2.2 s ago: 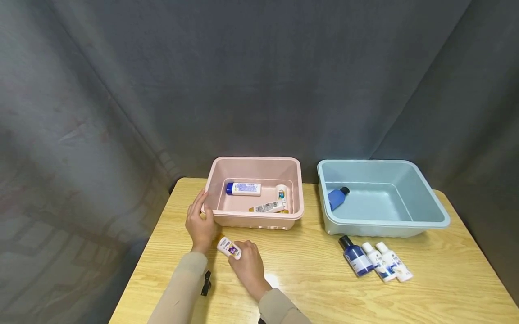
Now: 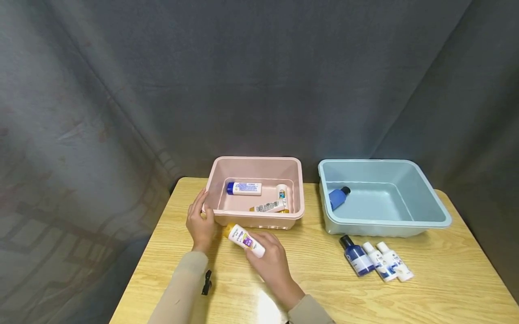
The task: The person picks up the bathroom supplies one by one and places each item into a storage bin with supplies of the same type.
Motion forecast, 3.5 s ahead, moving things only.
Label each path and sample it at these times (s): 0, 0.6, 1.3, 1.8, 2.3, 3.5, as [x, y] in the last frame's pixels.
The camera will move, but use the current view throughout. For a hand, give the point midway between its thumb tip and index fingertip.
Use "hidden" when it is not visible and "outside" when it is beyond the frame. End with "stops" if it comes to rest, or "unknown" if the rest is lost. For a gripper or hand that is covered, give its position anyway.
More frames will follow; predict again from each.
white bottle with gold cap and purple label: [245, 240] [247, 230] [243, 221] [244, 214] [245, 208] [248, 201]
right hand: [249, 244] [251, 235] [247, 225] [248, 217] [249, 210] [252, 202]

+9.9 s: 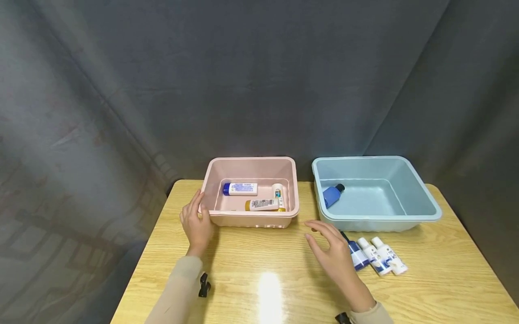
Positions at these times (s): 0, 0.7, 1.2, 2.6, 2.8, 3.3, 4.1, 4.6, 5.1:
left hand: [203, 200] [203, 201] [212, 200] [273, 201] [281, 202] [297, 203] [322, 205] [331, 205] [335, 200]
right hand: [310, 232] [336, 237] [346, 241] [376, 247] [377, 248] [377, 249] [377, 251] [375, 253] [373, 255]

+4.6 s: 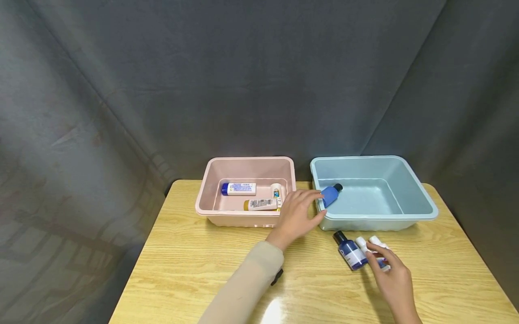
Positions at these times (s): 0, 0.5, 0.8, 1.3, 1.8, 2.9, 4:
right hand: [373, 252] [371, 253] [366, 252] [360, 252] [357, 252] [351, 251] [352, 252]

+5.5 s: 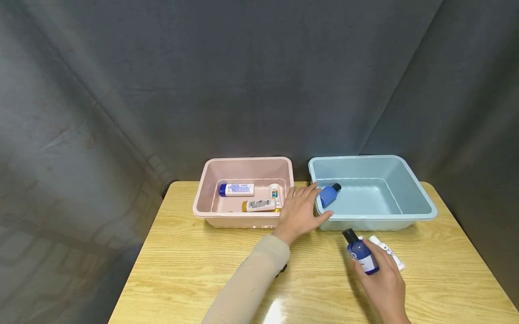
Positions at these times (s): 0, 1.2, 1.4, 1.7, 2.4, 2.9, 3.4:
dark blue bottle with black cap and white label: [362, 254] [370, 249] [370, 247] [369, 243] [365, 226] [363, 215] [367, 205]
right hand: [364, 255] [373, 250] [373, 247] [372, 242] [366, 226] [366, 215] [369, 205]

